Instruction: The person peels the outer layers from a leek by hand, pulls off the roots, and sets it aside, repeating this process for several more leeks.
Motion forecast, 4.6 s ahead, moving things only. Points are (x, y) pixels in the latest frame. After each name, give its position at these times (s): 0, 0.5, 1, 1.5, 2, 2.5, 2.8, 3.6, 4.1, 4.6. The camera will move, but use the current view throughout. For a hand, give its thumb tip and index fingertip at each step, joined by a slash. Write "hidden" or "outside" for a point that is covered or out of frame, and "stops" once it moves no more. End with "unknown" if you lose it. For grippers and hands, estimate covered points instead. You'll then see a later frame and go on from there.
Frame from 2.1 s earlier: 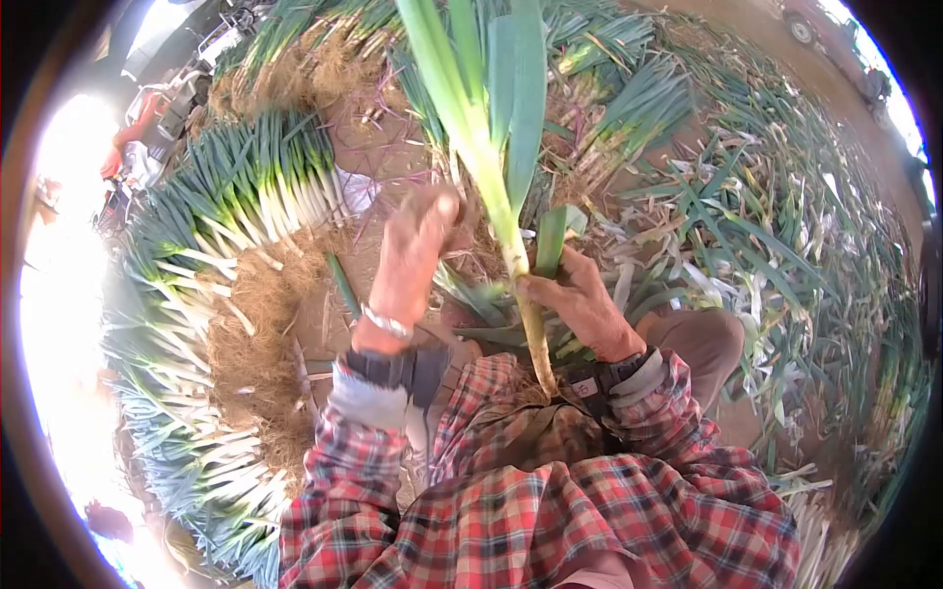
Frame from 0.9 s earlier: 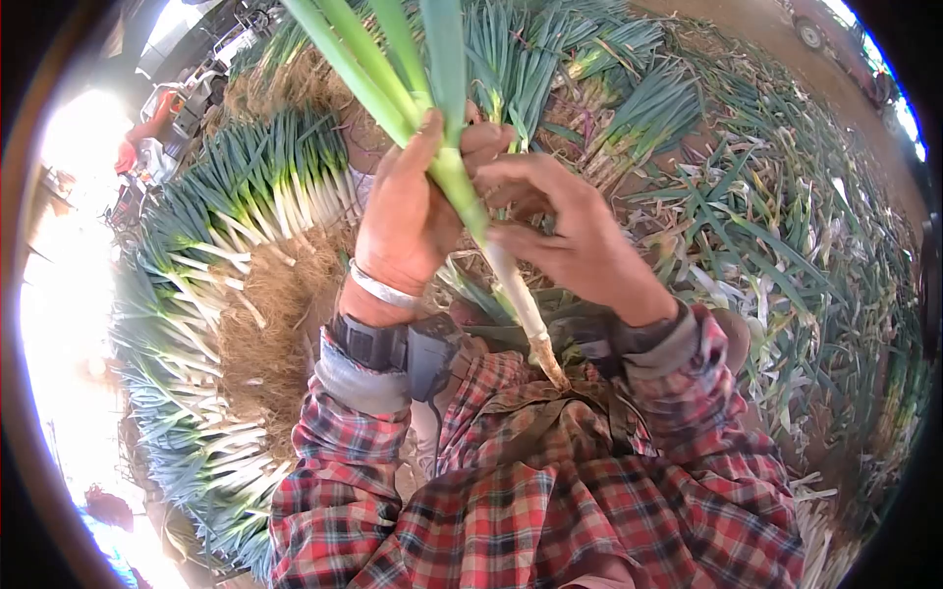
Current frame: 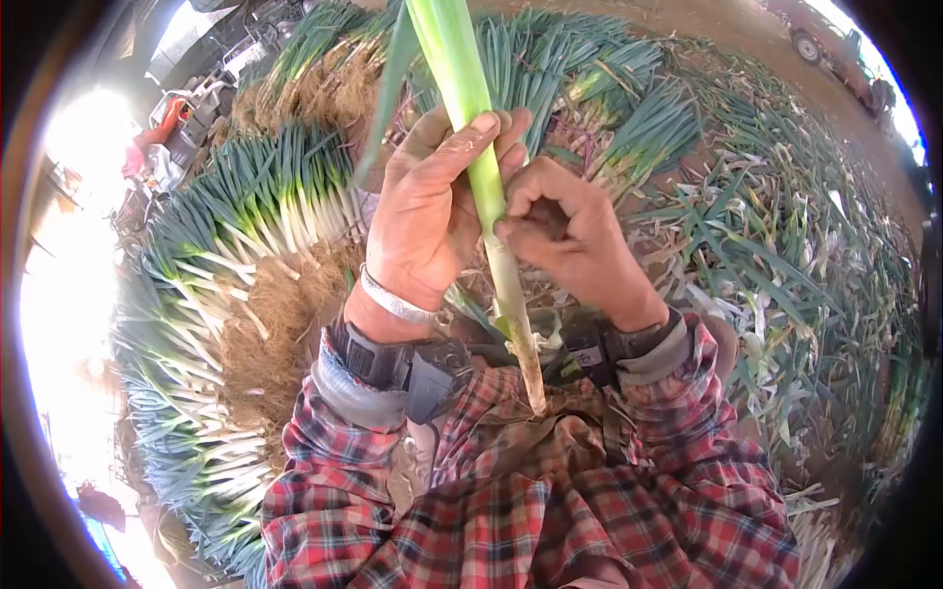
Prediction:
leek: (486, 184) (452, 211) (438, 237) (421, 183) (442, 204) (464, 192) (467, 208) (325, 206) (390, 211) (425, 211)
left hand: (476, 118)/(492, 101) (440, 148)/(451, 142) (424, 175)/(427, 169) (397, 93)/(443, 94) (423, 128)/(451, 131) (445, 149)/(474, 152) (435, 187)/(479, 185) (262, 178)/(288, 172) (348, 136)/(384, 119) (396, 146)/(446, 141)
right hand: (506, 231)/(516, 199) (477, 251)/(479, 229) (530, 355)/(528, 343) (456, 251)/(454, 219) (469, 228)/(477, 214) (556, 243)/(553, 243) (601, 337)/(599, 339) (648, 359)/(645, 355) (500, 261)/(487, 226) (504, 271)/(507, 267)

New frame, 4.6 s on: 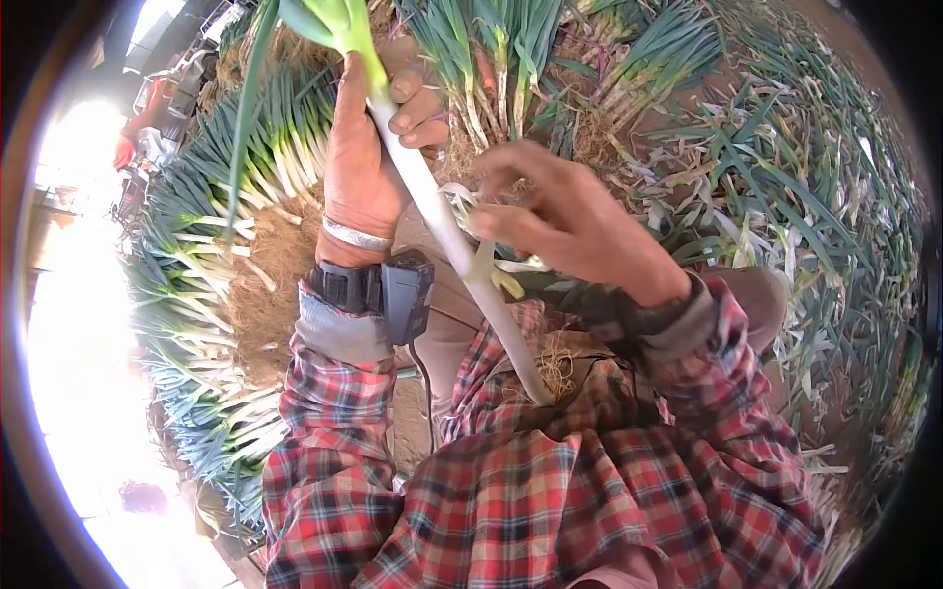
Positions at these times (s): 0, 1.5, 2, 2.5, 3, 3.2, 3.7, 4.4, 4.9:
leek: (392, 133) (247, 229) (275, 261) (261, 393) hidden hidden hidden hidden hidden
thick leek: hidden hidden hidden hidden hidden hidden (638, 79) (604, 109) (593, 87)
left hand: (344, 60)/(410, 44) (192, 206)/(203, 197) (215, 284)/(236, 257) (184, 430)/(184, 408) (304, 399)/(307, 394) (294, 287)/(304, 284) (433, 118)/(437, 126) (567, 137)/(565, 138) (568, 176)/(566, 191)
right hand: (500, 199)/(505, 192) (817, 240)/(820, 227) (538, 300)/(540, 274) (497, 306)/(487, 286) (392, 288)/(392, 275) (541, 165)/(542, 170) (607, 122)/(608, 128) (571, 140)/(566, 146) (589, 80)/(584, 82)

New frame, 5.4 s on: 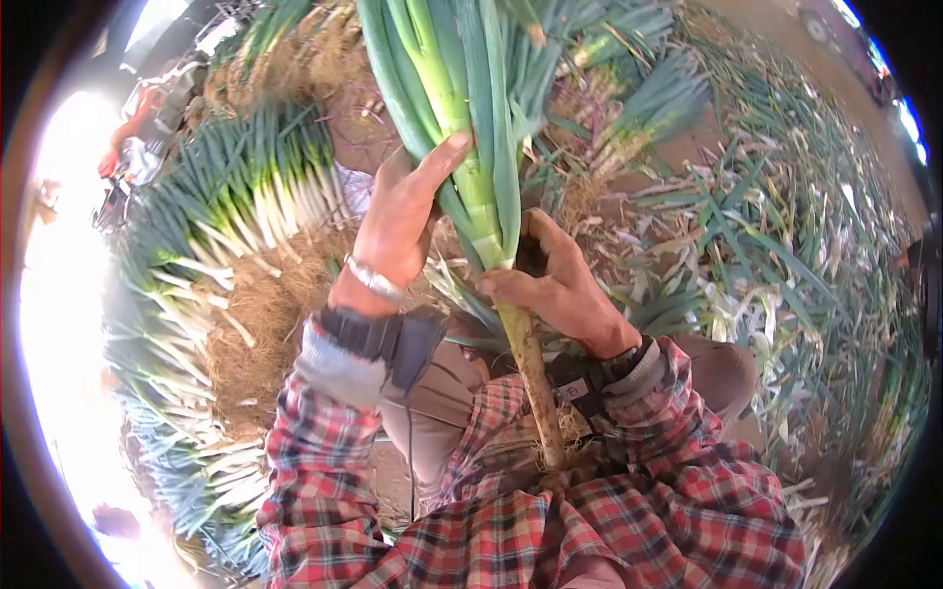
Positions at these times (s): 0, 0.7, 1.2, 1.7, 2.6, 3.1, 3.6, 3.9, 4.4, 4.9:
thick leek: (486, 236) (449, 298) (518, 293) (558, 318) (508, 345) (506, 306) (254, 245) (293, 239) (275, 229) (260, 237)
left hand: (459, 147)/(466, 145) (412, 194)/(417, 176) (500, 306)/(522, 265) (521, 332)/(541, 311) (392, 233)/(548, 308) (400, 200)/(505, 215) (180, 226)/(210, 215) (221, 185)/(239, 189) (201, 188)/(206, 184) (190, 215)/(191, 220)
right hand: (491, 274)/(498, 231) (604, 386)/(609, 360) (529, 408)/(529, 381) (573, 438)/(547, 415) (571, 422)/(557, 365) (573, 403)/(579, 384) (814, 314)/(819, 303) (581, 345)/(574, 299) (672, 389)/(677, 386) (562, 378)/(562, 317)

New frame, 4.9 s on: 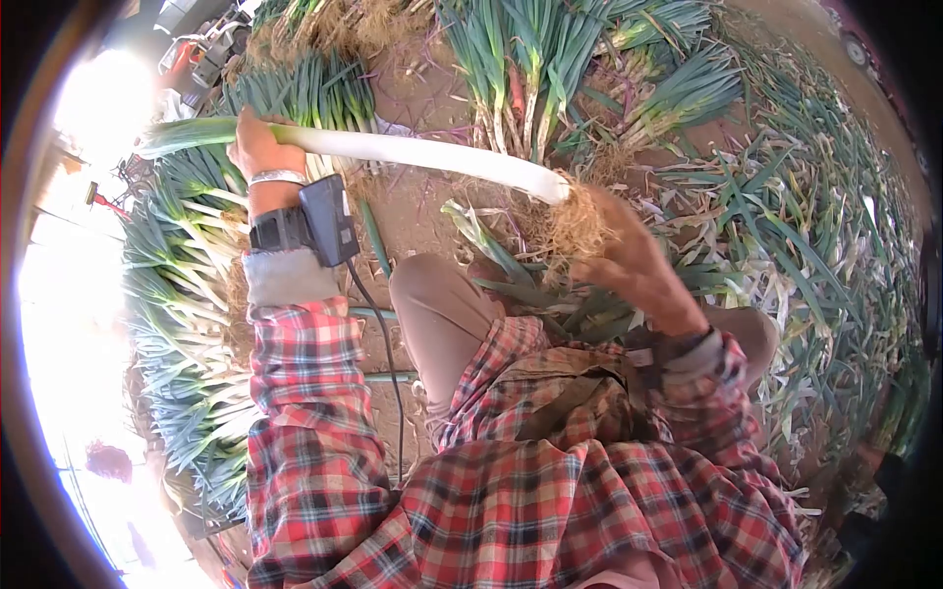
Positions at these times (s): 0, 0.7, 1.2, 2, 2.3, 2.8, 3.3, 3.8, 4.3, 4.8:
thick leek: (312, 140) (289, 119) (302, 193) (312, 223) (309, 228) (284, 236) (377, 256) (246, 344) hidden hidden
left hand: (251, 111)/(250, 118) (216, 115)/(230, 86) (215, 160)/(245, 122) (229, 192)/(251, 155) (222, 196)/(241, 173) (230, 213)/(252, 202) (205, 298)/(227, 244) (138, 401)/(141, 363) (303, 401)/(304, 400) (418, 128)/(426, 127)
right hand: (581, 262)/(584, 211) (541, 263)/(544, 217) (541, 294)/(553, 274) (532, 304)/(544, 289) (543, 300)/(555, 292) (607, 273)/(617, 223) (682, 305)/(673, 277) (527, 309)/(512, 284) (432, 266)/(432, 252) (631, 184)/(632, 188)

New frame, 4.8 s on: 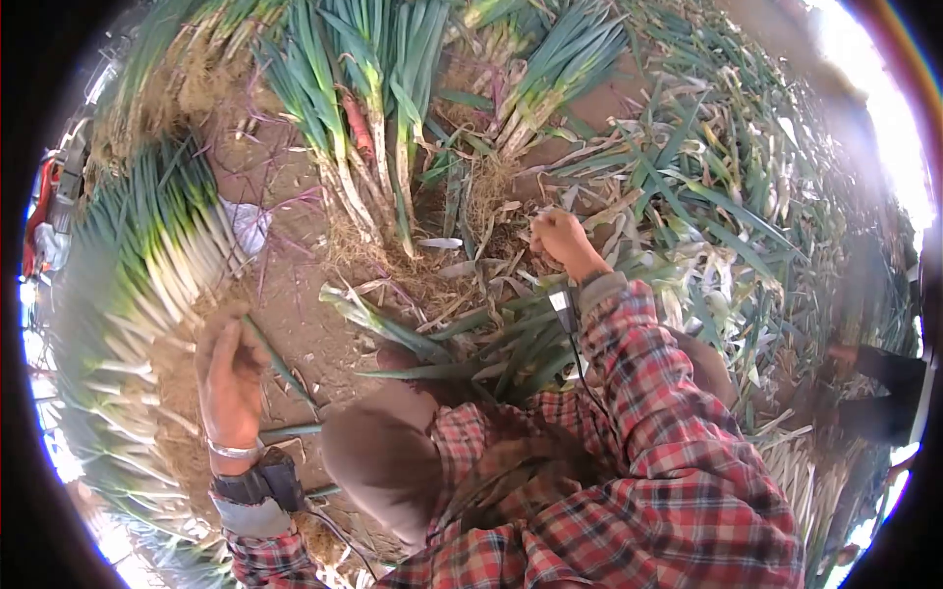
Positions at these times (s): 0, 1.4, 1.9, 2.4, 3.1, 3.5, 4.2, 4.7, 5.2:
leafy leek: hidden (521, 165) (520, 188) (539, 396) (502, 571) outside (297, 497) (380, 582) (406, 567)
left hand: (229, 323)/(239, 308) (493, 209)/(483, 215) (494, 227)/(488, 226) (513, 405)/(507, 357) outside/(361, 493) outside/(342, 505) (186, 458)/(196, 435) (243, 577)/(260, 492) (308, 574)/(313, 483)
right hand: (533, 221)/(534, 223) (486, 242)/(483, 243) (517, 200)/(505, 197) (559, 432)/(535, 365) outside/(478, 549) outside (716, 374)/(733, 317) (445, 587)/(451, 584) (461, 578)/(465, 563)

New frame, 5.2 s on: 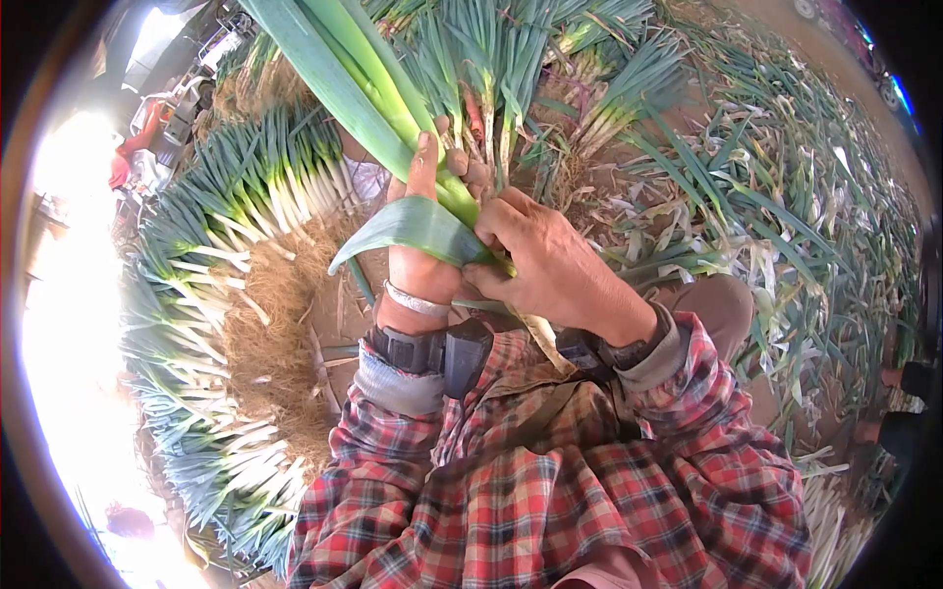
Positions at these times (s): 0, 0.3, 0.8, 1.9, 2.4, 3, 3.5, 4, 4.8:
leafy leek: (457, 199) (455, 203) (456, 177) (409, 178) (474, 170) (506, 158) (502, 178) (334, 151) (224, 199)
left hand: (423, 135)/(447, 118) (411, 138)/(451, 115) (469, 159)/(453, 140) (385, 109)/(355, 111) (443, 83)/(460, 75) (484, 89)/(509, 85) (484, 103)/(508, 121) (286, 101)/(314, 100) (179, 175)/(196, 171)
right hand: (480, 280)/(491, 226) (500, 278)/(501, 226) (501, 248)/(500, 202) (648, 176)/(652, 144) (523, 191)/(517, 174) (558, 173)/(558, 175) (612, 246)/(611, 249) (598, 310)/(608, 264) (774, 228)/(785, 203)

